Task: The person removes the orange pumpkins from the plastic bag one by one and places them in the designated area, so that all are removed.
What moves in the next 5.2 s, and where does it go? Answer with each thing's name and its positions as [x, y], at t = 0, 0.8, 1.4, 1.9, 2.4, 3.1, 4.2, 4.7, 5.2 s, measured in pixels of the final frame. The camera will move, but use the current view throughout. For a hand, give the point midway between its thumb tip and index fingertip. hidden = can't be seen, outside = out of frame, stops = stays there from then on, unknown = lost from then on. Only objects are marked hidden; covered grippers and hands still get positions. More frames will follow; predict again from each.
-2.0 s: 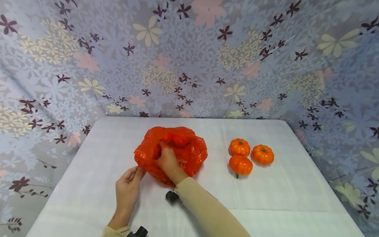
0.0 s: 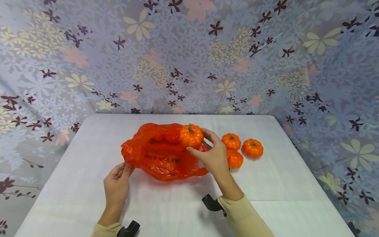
small orange pumpkin: [191, 136] [252, 151] [255, 164] stops
right hand: [198, 138] [258, 153] [263, 166] [262, 167] [264, 161] [230, 143] [176, 140] [172, 140] [174, 136]

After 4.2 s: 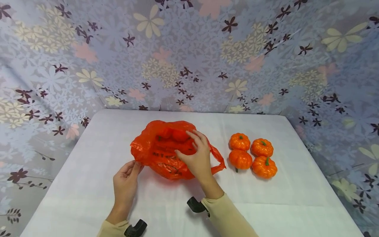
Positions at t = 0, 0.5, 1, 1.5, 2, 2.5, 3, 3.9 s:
small orange pumpkin: [180, 134] [180, 134] [181, 135] [182, 133] [181, 134] [177, 137] [177, 148] [204, 140]
left hand: [145, 160] [147, 160] [148, 162] [150, 162] [152, 162] [150, 161] [149, 166] [155, 163]
right hand: [185, 140] [181, 140] [183, 136] [181, 133] [182, 132] [181, 140] [183, 148] [210, 141]

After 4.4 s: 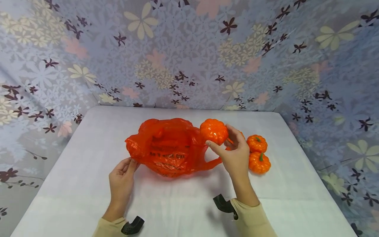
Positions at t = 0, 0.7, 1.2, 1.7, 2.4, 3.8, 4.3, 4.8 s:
small orange pumpkin: hidden [228, 136] [257, 139] [283, 147] [280, 149] stops

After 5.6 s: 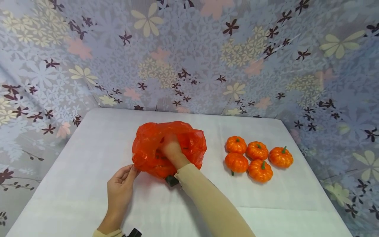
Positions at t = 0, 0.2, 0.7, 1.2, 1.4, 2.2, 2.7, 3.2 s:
small orange pumpkin: [157, 136] [157, 136] [160, 139] [165, 148] [176, 144] [262, 156] [289, 176] [284, 180]
right hand: [161, 141] [162, 140] [164, 139] [172, 148] [184, 143] [278, 152] [305, 176] [304, 182]

